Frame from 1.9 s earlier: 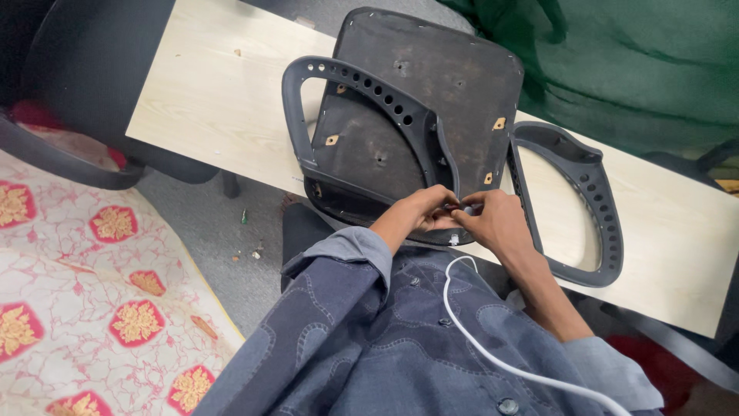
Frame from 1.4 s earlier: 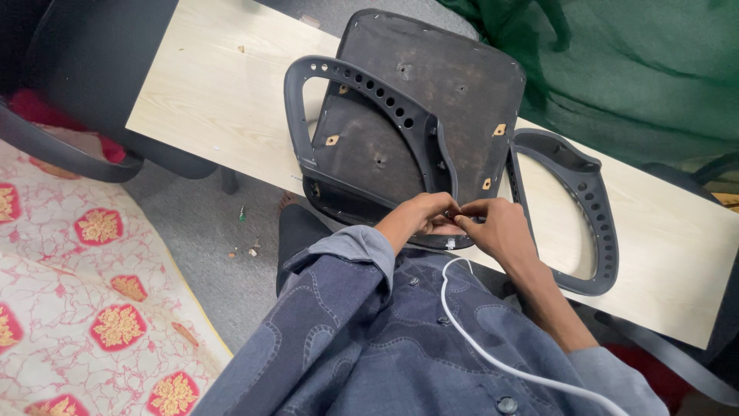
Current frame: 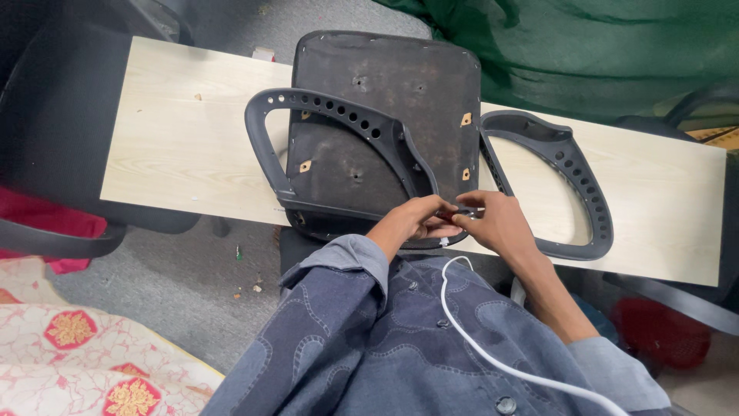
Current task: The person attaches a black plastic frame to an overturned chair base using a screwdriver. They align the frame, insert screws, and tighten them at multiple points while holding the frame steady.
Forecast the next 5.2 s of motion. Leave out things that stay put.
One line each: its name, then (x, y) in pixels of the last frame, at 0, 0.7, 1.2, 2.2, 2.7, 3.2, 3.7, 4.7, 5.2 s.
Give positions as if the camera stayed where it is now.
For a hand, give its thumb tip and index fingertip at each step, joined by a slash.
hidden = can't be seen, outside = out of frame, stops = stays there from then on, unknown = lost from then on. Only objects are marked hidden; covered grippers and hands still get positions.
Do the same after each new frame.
left hand: (453, 208)/(455, 216) (441, 209)/(452, 217) (446, 210)/(454, 216) (396, 250)/(388, 203) (390, 256)/(386, 207) (390, 256)/(387, 210) (395, 260)/(387, 217) stops
right hand: (458, 218)/(462, 197) (461, 223)/(458, 207) (451, 208)/(463, 204) (454, 218)/(459, 206) (448, 211)/(460, 216) stops

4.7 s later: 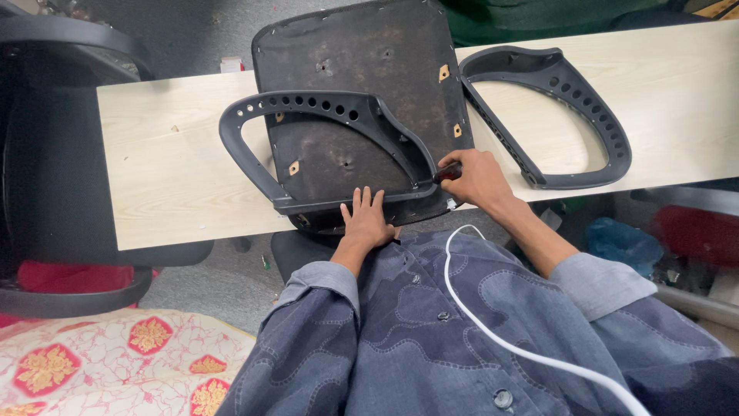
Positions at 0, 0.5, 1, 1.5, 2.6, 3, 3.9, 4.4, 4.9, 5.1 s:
right hand: (446, 183)/(444, 165) (442, 175)/(447, 167) (433, 170)/(446, 171) (437, 185)/(433, 166) (430, 177)/(438, 164) (437, 187)/(433, 167) (434, 165)/(443, 170) (441, 180)/(435, 166) (440, 174)/(447, 158) (446, 181)/(444, 165)

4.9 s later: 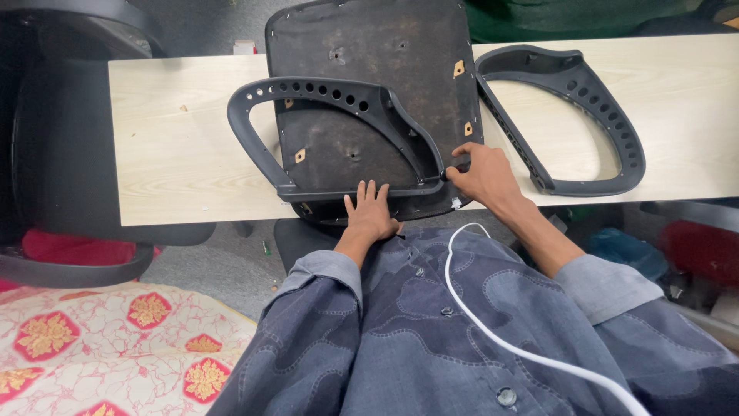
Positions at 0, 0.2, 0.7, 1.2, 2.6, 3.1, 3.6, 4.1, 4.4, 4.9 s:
red and black screwdriver: (453, 165) (452, 170) (453, 172) (455, 180) (435, 171) (428, 176) (424, 176) (428, 159) (415, 154) (412, 150)
left hand: (398, 226)/(384, 184) (400, 226)/(384, 183) (398, 227)/(383, 184) (399, 227)/(383, 185) (360, 166)/(367, 172) (359, 175)/(363, 174) (359, 181)/(360, 177) (337, 158)/(335, 153) (332, 119)/(330, 113) (333, 129)/(341, 117)
right hand: (450, 170)/(457, 155) (455, 178)/(454, 162) (454, 173)/(459, 168) (460, 192)/(455, 172) (467, 160)/(462, 170) (455, 161)/(450, 173) (449, 162)/(446, 173) (452, 147)/(448, 155) (437, 142)/(434, 149) (432, 138)/(430, 146)

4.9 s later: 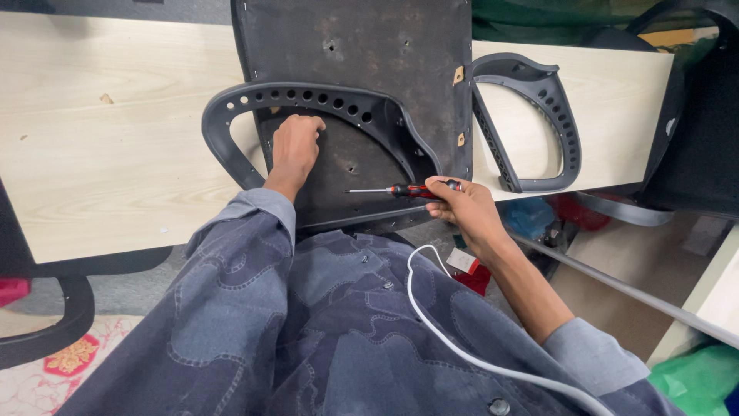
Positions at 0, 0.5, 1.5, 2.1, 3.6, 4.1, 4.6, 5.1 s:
black plastic armrest frame with holes: (359, 117) (349, 114) (340, 114) (349, 129) (314, 105) (321, 109) stops
red and black screwdriver: (408, 190) (409, 189) (421, 192) (426, 197) (433, 194) (410, 198) (402, 200) (397, 198)
left hand: (308, 141)/(319, 128) (272, 162)/(233, 137) (272, 189)/(271, 190) (303, 203)/(300, 184) (365, 205)/(363, 204) (333, 225)/(318, 195) (341, 233)/(314, 192) (342, 232)/(312, 192)
right hand: (432, 182)/(426, 185) (432, 181)/(426, 182) (446, 188)/(438, 186) (453, 194)/(445, 191) (441, 200)/(445, 181) (411, 206)/(414, 187) (403, 208)/(405, 190) (406, 207)/(396, 191)

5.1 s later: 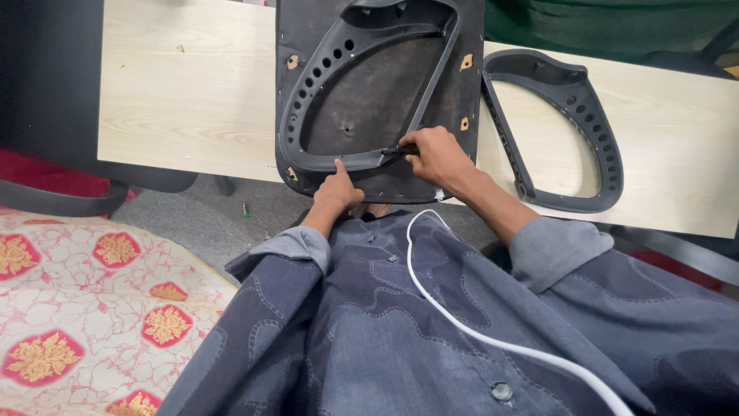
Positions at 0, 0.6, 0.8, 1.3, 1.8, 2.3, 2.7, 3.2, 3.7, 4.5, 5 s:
black plastic armrest frame with holes: (346, 62) (341, 69) (340, 73) (336, 64) (336, 65) (340, 65) (341, 64) (335, 57) stops
red and black screwdriver: (404, 149) (389, 156) (384, 158) (380, 150) (378, 154) (381, 158) (385, 149) (389, 150) (388, 150) (386, 151) (394, 150)
left hand: (354, 197)/(332, 159) (360, 185)/(350, 176) (368, 176)/(365, 148) (371, 160)/(374, 154) (370, 163)/(372, 157) (369, 170)/(370, 155) (384, 163)/(385, 151) stops
right hand: (411, 158)/(403, 143) (407, 162)/(388, 158) (403, 164)/(384, 160) (372, 153)/(381, 142) (380, 159)/(386, 149) (393, 162)/(386, 150) (382, 159)/(387, 148) (385, 153)/(398, 163) (387, 163)/(389, 150) (386, 164)/(388, 151) (384, 147)/(400, 151)

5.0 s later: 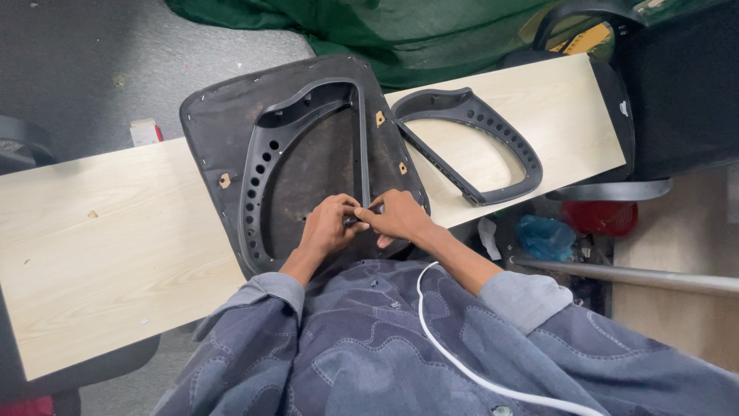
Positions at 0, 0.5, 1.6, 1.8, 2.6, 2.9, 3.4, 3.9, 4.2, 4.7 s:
right hand: (360, 214)/(374, 208) (369, 225)/(362, 211) (366, 221)/(361, 207) (361, 211)/(374, 211) (359, 216)/(366, 206) (356, 214)/(358, 199) stops

